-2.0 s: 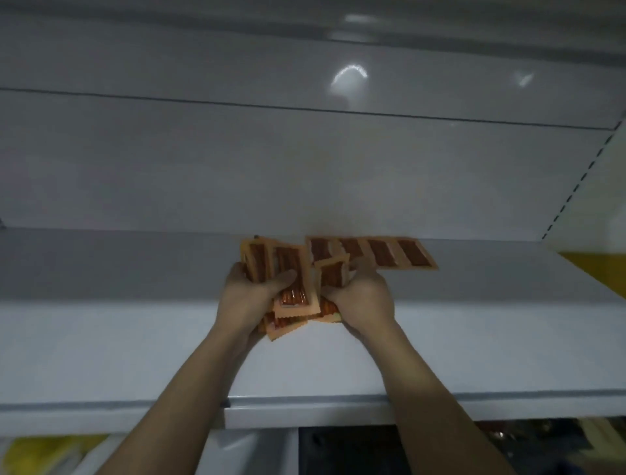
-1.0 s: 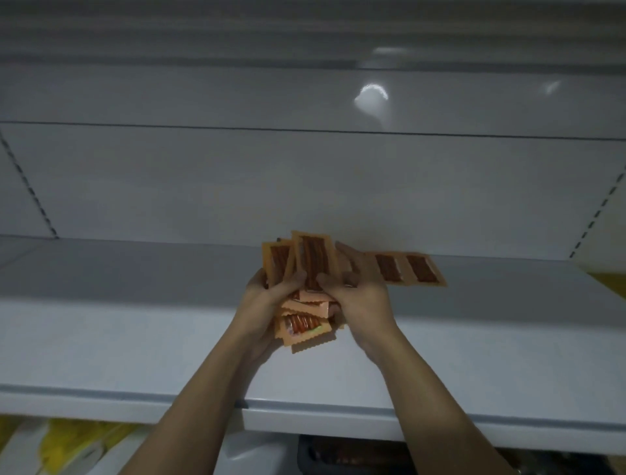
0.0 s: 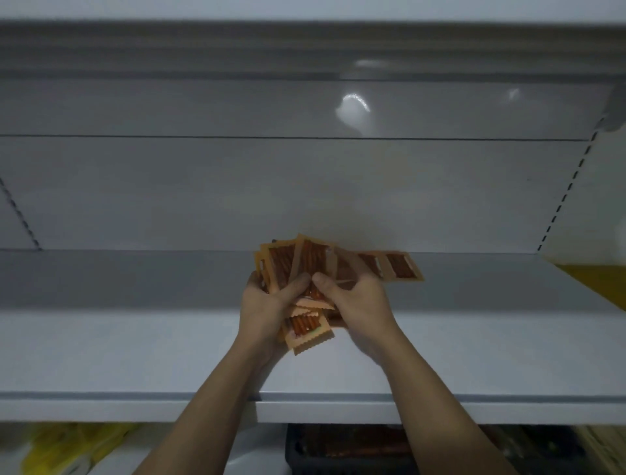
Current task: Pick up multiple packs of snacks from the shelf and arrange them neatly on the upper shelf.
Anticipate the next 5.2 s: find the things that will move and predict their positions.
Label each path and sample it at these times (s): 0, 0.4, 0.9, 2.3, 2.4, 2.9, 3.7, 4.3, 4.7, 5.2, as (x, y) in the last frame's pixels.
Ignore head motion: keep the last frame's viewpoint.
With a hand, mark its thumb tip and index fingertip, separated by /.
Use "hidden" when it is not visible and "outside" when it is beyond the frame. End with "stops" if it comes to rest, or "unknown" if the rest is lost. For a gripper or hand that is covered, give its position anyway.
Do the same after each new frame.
stack of orange snack packets: (293, 291) (325, 297) (326, 292) (348, 291) (350, 290) (318, 319) (223, 328) (223, 329) (228, 332) (243, 328)
orange snack packet: (315, 267) (361, 275) (377, 302) stops
orange snack packet: hidden hidden (334, 278) (417, 298) (419, 298) stops
orange snack packet: hidden hidden hidden (365, 270) (366, 270) (340, 282) (288, 341) (291, 349) (298, 356) (298, 356)
orange snack packet: hidden hidden hidden hidden hidden hidden (241, 328) (241, 328) (246, 327) (341, 318)
left hand: (309, 278)/(295, 267) (331, 286)/(333, 279) (335, 279)/(331, 270) (362, 283)/(351, 268) (362, 282)/(352, 268) (325, 309)/(328, 291) (235, 317)/(221, 300) (235, 321)/(224, 304) (239, 319)/(230, 306) (261, 317)/(257, 303)
right hand: (312, 272)/(321, 250) (351, 277)/(362, 255) (373, 300)/(377, 297) (416, 297)/(418, 292) (420, 285)/(423, 280) (336, 282)/(342, 267) (289, 340)/(300, 320) (275, 306)/(283, 316) (271, 296)/(279, 279) (336, 313)/(342, 286)

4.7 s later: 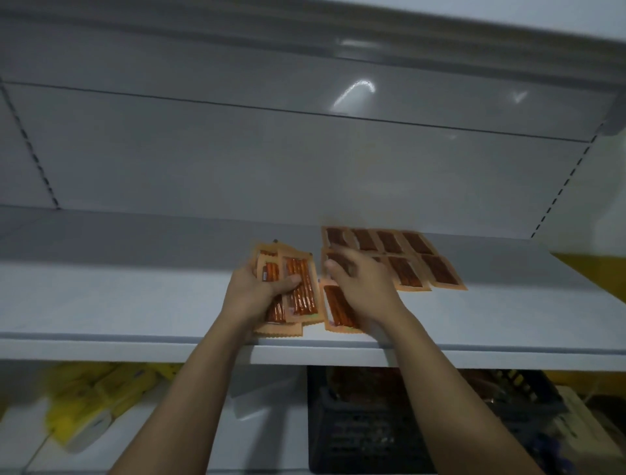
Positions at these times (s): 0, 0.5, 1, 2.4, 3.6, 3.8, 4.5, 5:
stack of orange snack packets: (288, 289) (305, 285) (325, 319) (366, 282) (429, 281) (441, 277) (362, 230) (337, 232)
orange snack packet: (301, 286) (388, 281) (385, 312) stops
left hand: (300, 278)/(286, 267) (324, 275)/(315, 264) (349, 327)/(353, 302) (382, 284)/(358, 265) (439, 278)/(428, 272) (434, 269)/(437, 270) (327, 244)/(323, 235) (334, 239)/(329, 244)
right hand: (327, 259)/(329, 246) (386, 276)/(391, 253) (383, 303)/(385, 289) (415, 308)/(421, 295) (477, 289)/(471, 271) (465, 280)/(459, 248) (366, 229)/(363, 217) (346, 233)/(344, 230)

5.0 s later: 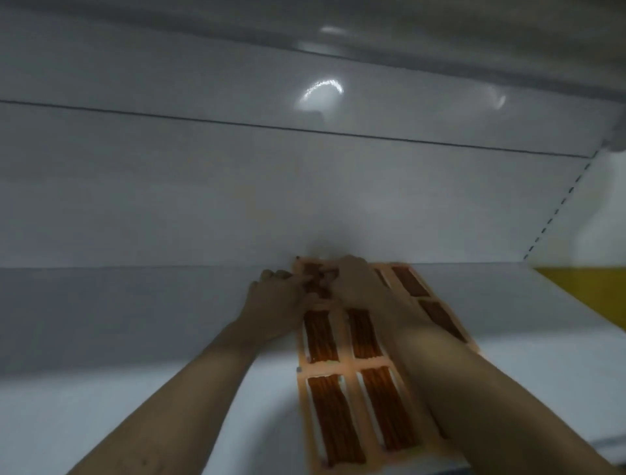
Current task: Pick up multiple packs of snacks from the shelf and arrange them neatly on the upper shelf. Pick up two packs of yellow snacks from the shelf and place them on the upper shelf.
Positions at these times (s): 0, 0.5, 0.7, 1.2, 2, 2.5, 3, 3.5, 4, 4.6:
left hand: (311, 291)/(304, 290) (350, 340)/(344, 310) (397, 399)/(371, 364) (413, 439)/(375, 411) outside/(291, 397) unknown
right hand: (324, 278)/(321, 271) (422, 341)/(411, 309) (424, 393)/(410, 350) (457, 427)/(411, 384) (356, 428)/(346, 343) unknown

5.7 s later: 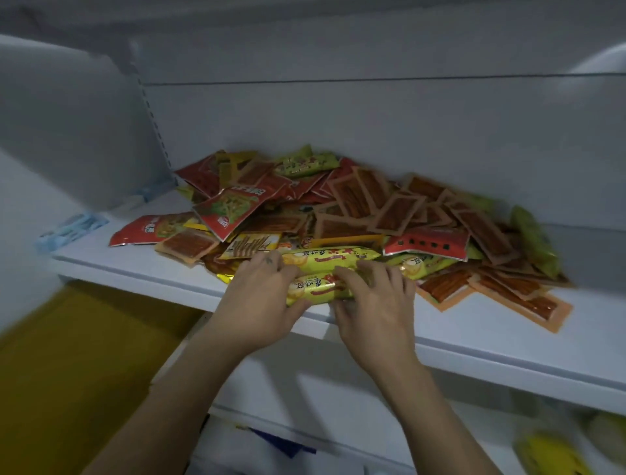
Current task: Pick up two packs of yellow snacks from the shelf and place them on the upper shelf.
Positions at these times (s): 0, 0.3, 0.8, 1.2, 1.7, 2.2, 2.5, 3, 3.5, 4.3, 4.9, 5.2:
yellow snack bar pack: (328, 260) (328, 260) (333, 263) (338, 270) (349, 294) (556, 324) outside hidden hidden hidden outside outside
yellow snack bar pack: (318, 286) (321, 282) (373, 279) (378, 304) (397, 313) outside outside hidden hidden hidden outside outside
left hand: (315, 291)/(307, 261) (320, 301)/(307, 278) (319, 272)/(323, 245) (320, 287)/(309, 259) (339, 290)/(346, 303) (557, 327)/(559, 294) outside unknown
right hand: (338, 305)/(341, 274) (330, 294)/(353, 262) (360, 275)/(419, 231) (359, 301)/(409, 269) (385, 311)/(425, 271) outside outside unknown

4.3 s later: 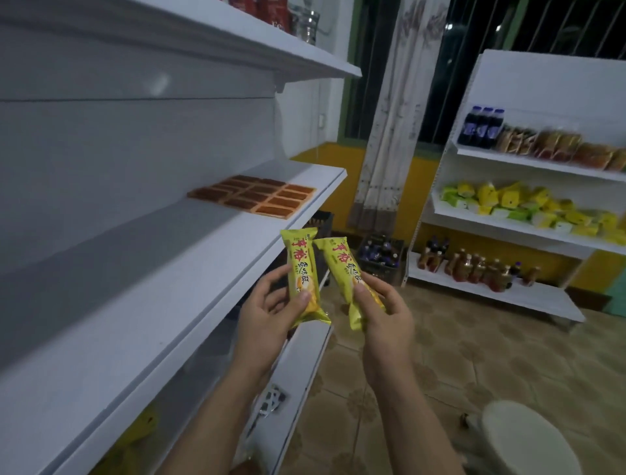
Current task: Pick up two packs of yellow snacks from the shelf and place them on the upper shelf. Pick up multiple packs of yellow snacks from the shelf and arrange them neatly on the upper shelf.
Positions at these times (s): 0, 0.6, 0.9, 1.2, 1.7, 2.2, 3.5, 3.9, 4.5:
yellow snack bar pack: (304, 276) (195, 220) (165, 221) (129, 228) (122, 235) (120, 237) stops
yellow snack bar pack: (348, 280) (218, 212) (186, 212) (148, 223) (145, 225) stops
left hand: (308, 295)/(295, 265) (215, 230)/(195, 220) (194, 227)/(169, 221) (149, 225)/(136, 223) (133, 231)/(126, 231) (134, 243)/(122, 231) (47, 280)/outside unknown
right hand: (353, 287)/(358, 276) (229, 222)/(224, 210) (195, 219)/(188, 207) (159, 223)/(144, 217) (150, 228)/(141, 221) (159, 233)/(143, 223) (55, 264)/(14, 217) unknown

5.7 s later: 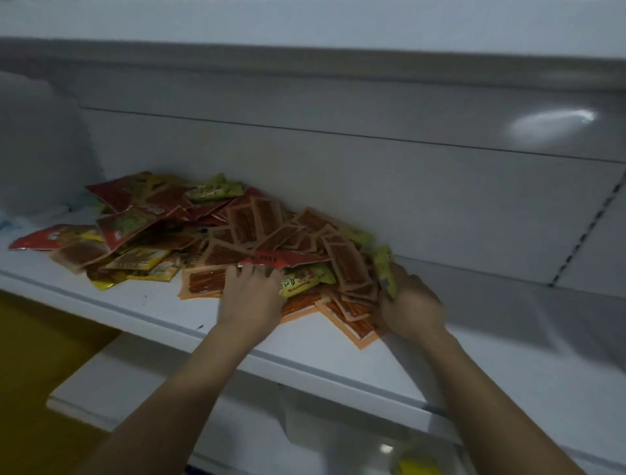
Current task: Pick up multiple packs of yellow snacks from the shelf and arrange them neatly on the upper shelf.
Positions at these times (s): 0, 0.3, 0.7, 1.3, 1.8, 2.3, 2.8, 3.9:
yellow snack bar pack: (301, 280) (338, 291) (402, 290) outside outside outside outside outside
yellow snack bar pack: (385, 271) (391, 281) (461, 284) outside outside outside outside outside
left hand: (286, 290)/(281, 265) (326, 308)/(312, 287) (413, 306)/(399, 276) outside outside outside outside outside
right hand: (380, 287)/(390, 259) (383, 310)/(403, 276) (460, 306)/(470, 295) outside outside outside outside outside

